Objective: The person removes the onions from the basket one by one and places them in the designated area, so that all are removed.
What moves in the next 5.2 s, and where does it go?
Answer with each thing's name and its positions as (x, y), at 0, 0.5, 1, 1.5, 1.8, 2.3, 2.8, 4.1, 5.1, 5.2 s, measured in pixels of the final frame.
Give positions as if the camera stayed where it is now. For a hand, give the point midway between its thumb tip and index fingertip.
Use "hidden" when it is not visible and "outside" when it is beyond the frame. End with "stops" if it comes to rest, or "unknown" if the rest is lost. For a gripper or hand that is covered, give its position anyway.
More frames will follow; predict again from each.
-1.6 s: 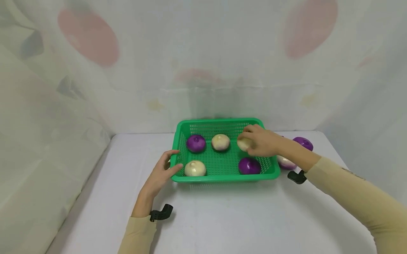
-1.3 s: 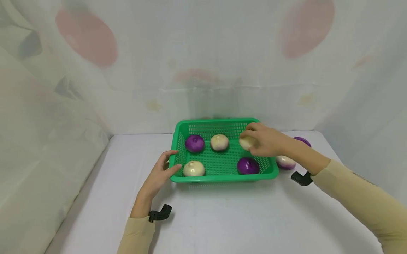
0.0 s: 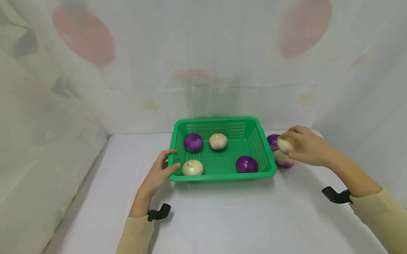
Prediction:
white onion: (287, 144) (299, 149) (306, 156) (304, 159) stops
right hand: (281, 147) (293, 151) (298, 158) (296, 161) (295, 161) (298, 157) (289, 151) (264, 154) (260, 157) (260, 157)

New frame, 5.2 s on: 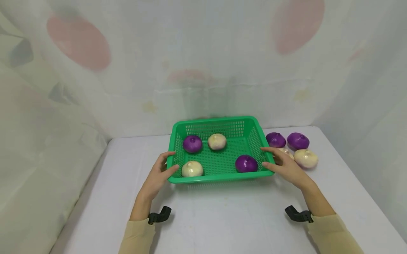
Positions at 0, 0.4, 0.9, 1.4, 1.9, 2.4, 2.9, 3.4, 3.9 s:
left hand: (171, 160) (171, 160) (171, 160) (167, 156) (176, 155) (187, 148) (195, 138) (200, 134) (211, 132)

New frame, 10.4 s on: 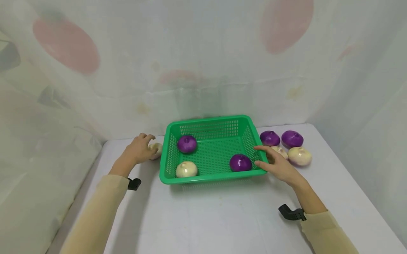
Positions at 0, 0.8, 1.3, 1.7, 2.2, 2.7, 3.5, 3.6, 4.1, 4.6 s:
left hand: (150, 144) (162, 130) (177, 128) (184, 129) (190, 132) (193, 138) (193, 144) (194, 144) (196, 141) (196, 140)

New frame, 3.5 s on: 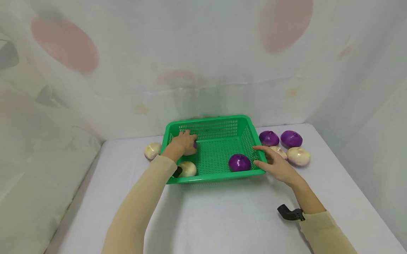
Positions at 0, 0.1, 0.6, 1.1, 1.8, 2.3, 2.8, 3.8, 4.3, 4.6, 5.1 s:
purple onion: (189, 144) (190, 143) (192, 140) (191, 138) (179, 138) (170, 137) (154, 139) (135, 143) (134, 148) (135, 149) (136, 152)
left hand: (192, 144) (193, 144) (195, 141) (195, 140) (182, 141) (172, 137) (155, 138) (136, 142) (134, 147) (135, 149) (135, 151)

